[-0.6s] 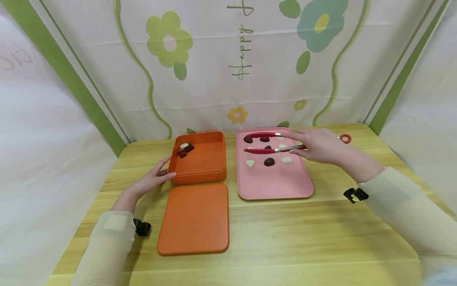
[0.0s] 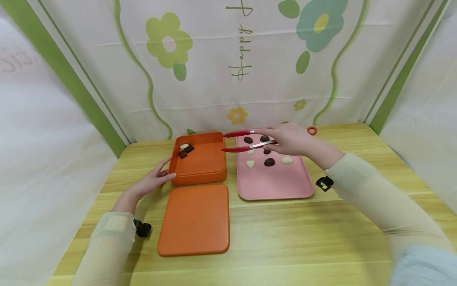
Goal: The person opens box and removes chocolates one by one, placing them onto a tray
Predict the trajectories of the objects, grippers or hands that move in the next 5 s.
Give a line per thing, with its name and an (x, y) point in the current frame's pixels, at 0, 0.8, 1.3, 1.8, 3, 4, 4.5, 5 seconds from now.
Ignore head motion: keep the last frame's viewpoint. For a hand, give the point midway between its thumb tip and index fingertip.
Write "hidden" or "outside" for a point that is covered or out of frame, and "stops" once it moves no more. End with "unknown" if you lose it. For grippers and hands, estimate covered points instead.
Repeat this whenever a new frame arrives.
red-tipped metal tongs: (261, 139) (230, 141) (214, 147) (209, 149) (205, 154) (231, 143) (250, 146) (275, 155)
brown square chocolate: (183, 154) (183, 154) (183, 154) (183, 154) (180, 160) (196, 149) (209, 152) (230, 156)
right hand: (260, 142) (228, 143) (212, 148) (206, 150) (203, 155) (229, 146) (249, 150) (274, 159)

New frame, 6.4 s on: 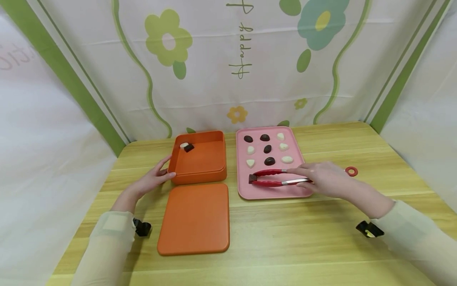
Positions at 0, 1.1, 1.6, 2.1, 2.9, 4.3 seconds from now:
red-tipped metal tongs: (293, 176) (285, 152) (263, 144) (244, 137) (219, 142) (212, 143)
right hand: (293, 181) (284, 155) (264, 146) (243, 140) (217, 144) (210, 146)

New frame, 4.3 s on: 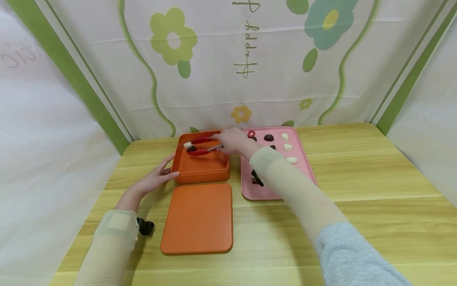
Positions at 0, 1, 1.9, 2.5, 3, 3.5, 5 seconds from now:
red-tipped metal tongs: (216, 143) (214, 147) (231, 139) (255, 139) (283, 149) (309, 160) (323, 177)
dark rectangular chocolate: (191, 149) (187, 154) (197, 145) (213, 143) (238, 149) (262, 158) (276, 177)
right hand: (214, 145) (212, 149) (230, 141) (255, 141) (285, 152) (311, 165) (323, 183)

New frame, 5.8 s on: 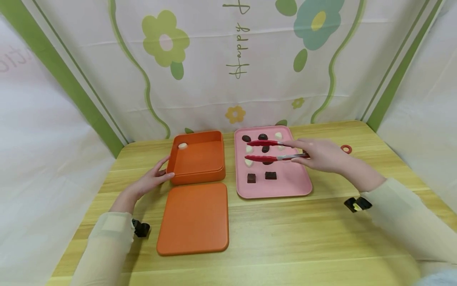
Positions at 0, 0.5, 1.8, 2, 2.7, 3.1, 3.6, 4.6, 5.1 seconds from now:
red-tipped metal tongs: (288, 151) (265, 141) (217, 137) (212, 141) (206, 142) (205, 143) (205, 144) (207, 142) (216, 140)
right hand: (288, 154) (264, 144) (214, 139) (210, 143) (204, 144) (203, 144) (203, 146) (204, 144) (213, 141)

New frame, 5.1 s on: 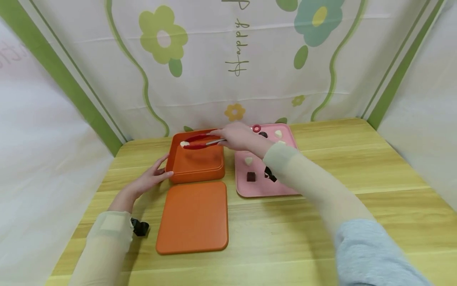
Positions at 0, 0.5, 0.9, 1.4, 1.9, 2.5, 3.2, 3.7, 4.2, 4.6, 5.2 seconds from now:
red-tipped metal tongs: (216, 138) (230, 134) (257, 136) (294, 150) (327, 160) (342, 172) (339, 175) (345, 162) (342, 147) (342, 146) (337, 155)
white oval chocolate: (184, 144) (194, 139) (216, 140) (248, 148) (277, 154) (292, 165) (290, 171) stops
right hand: (213, 140) (228, 137) (256, 139) (295, 154) (327, 165) (343, 176) (337, 180) (344, 166) (343, 150) (339, 147) (333, 153)

